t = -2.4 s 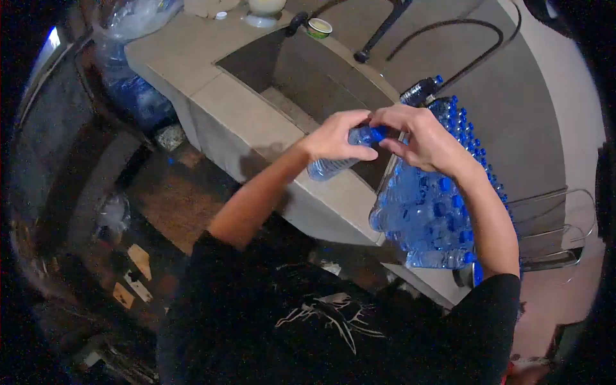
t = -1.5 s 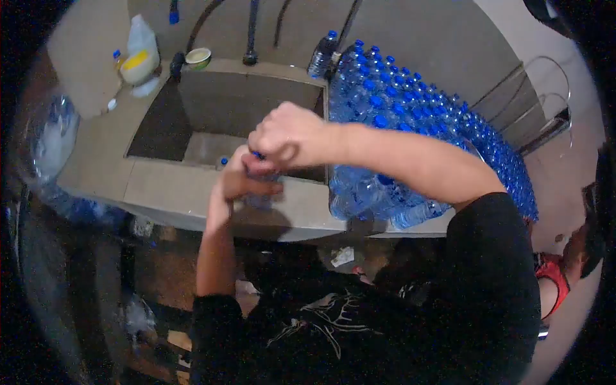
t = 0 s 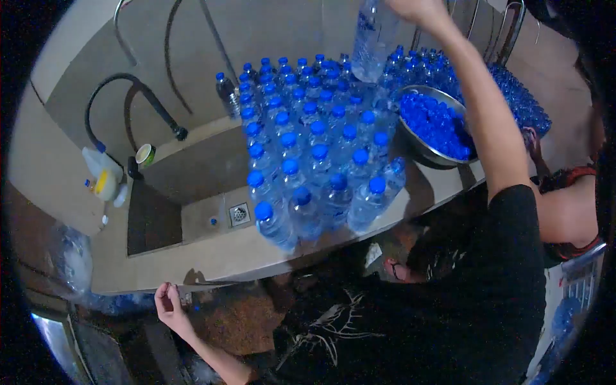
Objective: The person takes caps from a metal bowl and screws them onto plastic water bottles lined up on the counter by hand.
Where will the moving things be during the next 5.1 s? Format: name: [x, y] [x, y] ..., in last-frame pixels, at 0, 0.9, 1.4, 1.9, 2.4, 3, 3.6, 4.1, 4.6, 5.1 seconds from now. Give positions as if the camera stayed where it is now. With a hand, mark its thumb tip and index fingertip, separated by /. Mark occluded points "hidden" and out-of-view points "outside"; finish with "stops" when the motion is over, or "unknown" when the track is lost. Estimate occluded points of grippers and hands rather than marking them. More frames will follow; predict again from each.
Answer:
clear plastic water bottle: [373, 40] [359, 141] [359, 141] hidden hidden hidden hidden hidden hidden hidden
clear plastic water bottle: hidden hidden [385, 65] [172, 248] [184, 263] [193, 258] [201, 245] [194, 252] [204, 249] [183, 215]
blue bottle cap: hidden hidden [441, 130] [371, 75] [153, 236] [167, 243] hidden hidden hidden [172, 181]
left hand: [171, 288]/[166, 284] [386, 121]/[376, 105] [379, 35]/[359, 26] [164, 223]/[147, 213] [184, 239]/[170, 222] [192, 240]/[190, 229] [210, 223]/[181, 217] [199, 223]/[180, 221] [206, 218]/[191, 212] [207, 223]/[151, 187]
right hand: outside [443, 137]/[443, 131] [441, 132]/[440, 128] [364, 75]/[362, 70] [163, 237]/[145, 233] [171, 243]/[164, 235] [173, 223]/[190, 210] [165, 222]/[187, 218] [176, 230]/[198, 224] [166, 192]/[183, 177]

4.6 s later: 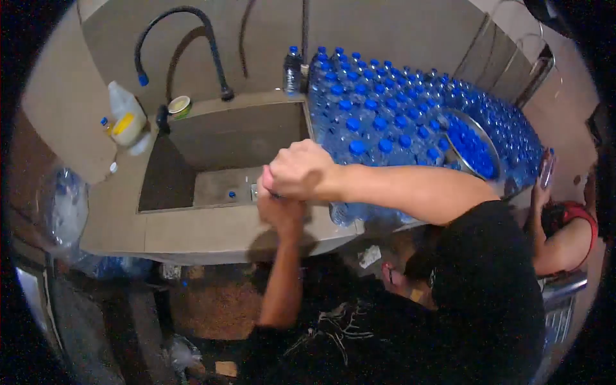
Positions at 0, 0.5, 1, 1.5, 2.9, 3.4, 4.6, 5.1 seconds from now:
clear plastic water bottle: [287, 207] [299, 155] [478, 116] [432, 143] hidden hidden hidden hidden
clear plastic water bottle: hidden hidden hidden hidden [412, 64] [276, 197] [279, 206] [281, 204]
blue bottle cap: hidden [314, 117] [406, 115] [444, 117] hidden hidden hidden hidden
blue bottle cap: hidden hidden hidden hidden hidden [476, 136] [274, 168] [283, 167]
left hand: [297, 174]/[270, 166] [344, 169]/[301, 113] [293, 207]/[284, 186] [437, 122]/[434, 101] [426, 9]/outside [273, 183]/[266, 168] [298, 180]/[269, 168] [303, 198]/[293, 157]
right hand: [266, 179]/[290, 178] [314, 125]/[325, 118] [494, 86]/[496, 86] [448, 118]/[447, 112] [471, 149]/[469, 149] [474, 135]/[475, 131] [267, 180]/[283, 162] [274, 175]/[292, 167]

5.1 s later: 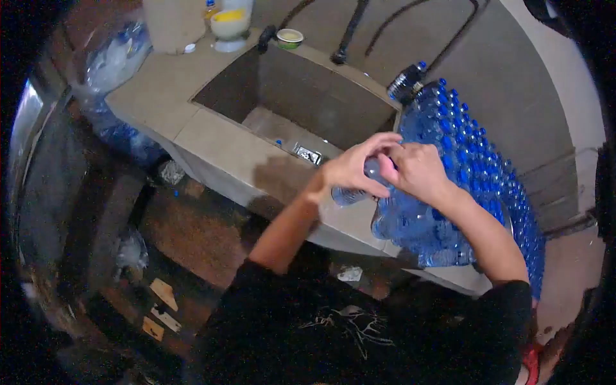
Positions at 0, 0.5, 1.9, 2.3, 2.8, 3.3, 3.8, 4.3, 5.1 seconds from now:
clear plastic water bottle: [354, 187] [357, 192] [471, 235] [473, 228] stops
clear plastic water bottle: hidden hidden hidden [491, 206] [532, 202] [530, 185] [358, 208] [346, 199] [351, 205]
blue bottle cap: [384, 157] hidden [489, 222] stops
blue bottle cap: hidden hidden hidden hidden [506, 252] [501, 239] [479, 197] [378, 180] [381, 186]
left hand: [388, 196]/[398, 155] [373, 199]/[386, 171] [507, 228]/[514, 214] [503, 199]/[506, 188] [544, 190]/[545, 178] [563, 164]/[563, 141] [378, 193]/[377, 173] [380, 197]/[378, 176] [386, 201]/[384, 180]
right hand: [379, 159]/[391, 162] [379, 175]/[387, 163] [495, 232]/[497, 224] [507, 254]/[511, 250] [505, 255]/[506, 249] [520, 238]/[519, 234] [478, 206]/[480, 184] [393, 185]/[378, 170] [394, 187]/[379, 174]

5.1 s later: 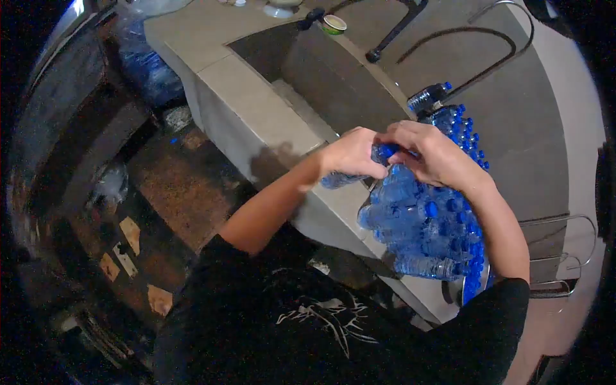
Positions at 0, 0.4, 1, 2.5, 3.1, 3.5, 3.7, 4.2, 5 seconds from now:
clear plastic water bottle: [350, 171] [357, 167] [363, 170] [482, 181] [461, 275] [446, 266] stops
clear plastic water bottle: hidden hidden hidden hidden hidden hidden hidden [493, 217] [356, 163]
blue bottle cap: [387, 151] hidden hidden [534, 196] [486, 272] [468, 265] stops
blue bottle cap: hidden hidden hidden hidden hidden hidden hidden [472, 284] [495, 197]
left hand: [385, 174]/[387, 157] [390, 160]/[380, 141] [397, 177]/[405, 148] [356, 186]/[351, 158] [431, 184]/[434, 173] [500, 232]/[509, 225] [489, 217]/[491, 211] [504, 213]/[507, 200] [394, 142]/[390, 119]
right hand: [398, 158]/[387, 141] [380, 137]/[399, 144] [399, 147]/[409, 157] [532, 199]/[523, 199] [486, 273]/[487, 273] [462, 280]/[472, 265] [482, 281]/[491, 275] [472, 285]/[475, 282] [495, 204]/[497, 191]

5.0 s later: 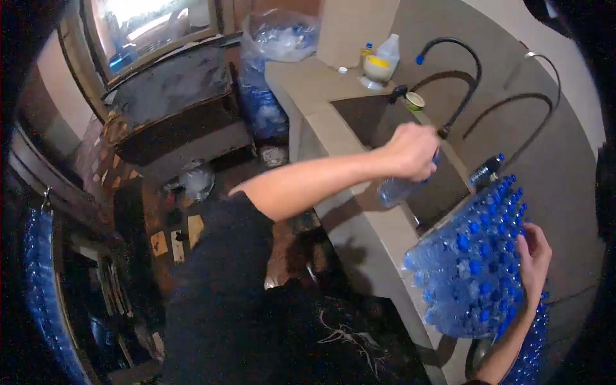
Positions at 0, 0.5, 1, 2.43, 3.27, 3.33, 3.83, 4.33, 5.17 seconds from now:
clear plastic water bottle: [402, 183] [391, 181] [392, 184] hidden hidden [577, 293] [517, 297] hidden hidden
clear plastic water bottle: hidden hidden hidden hidden hidden hidden hidden [527, 268] [531, 237]
blue bottle cap: [524, 232] [415, 158] [416, 162] hidden hidden hidden [531, 282] hidden hidden
left hand: [430, 168]/[429, 152] [415, 180]/[419, 158] [420, 186]/[416, 173] [421, 184]/[423, 173] unknown
right hand: [523, 237]/[526, 228] [421, 166]/[415, 151] [415, 166]/[432, 163] [421, 170]/[425, 178] unknown

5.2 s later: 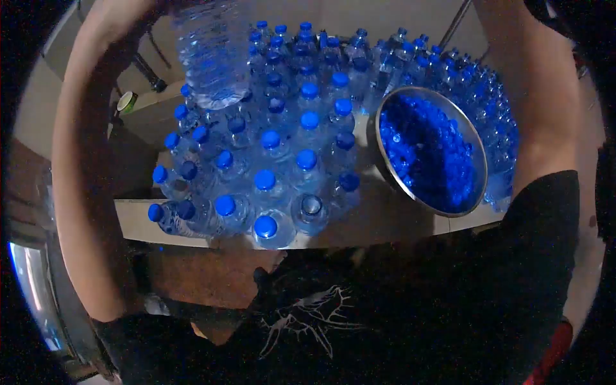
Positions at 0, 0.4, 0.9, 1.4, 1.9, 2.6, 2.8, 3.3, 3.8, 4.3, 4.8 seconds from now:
clear plastic water bottle: [193, 88] [54, 193] [125, 221] [121, 225] [125, 224] [126, 221] [124, 222] [124, 221] [116, 214] [128, 219] [132, 216]
blue bottle cap: hidden hidden [431, 106] [97, 207] [97, 217] [96, 218] [93, 218] [95, 215] [107, 201] hidden hidden

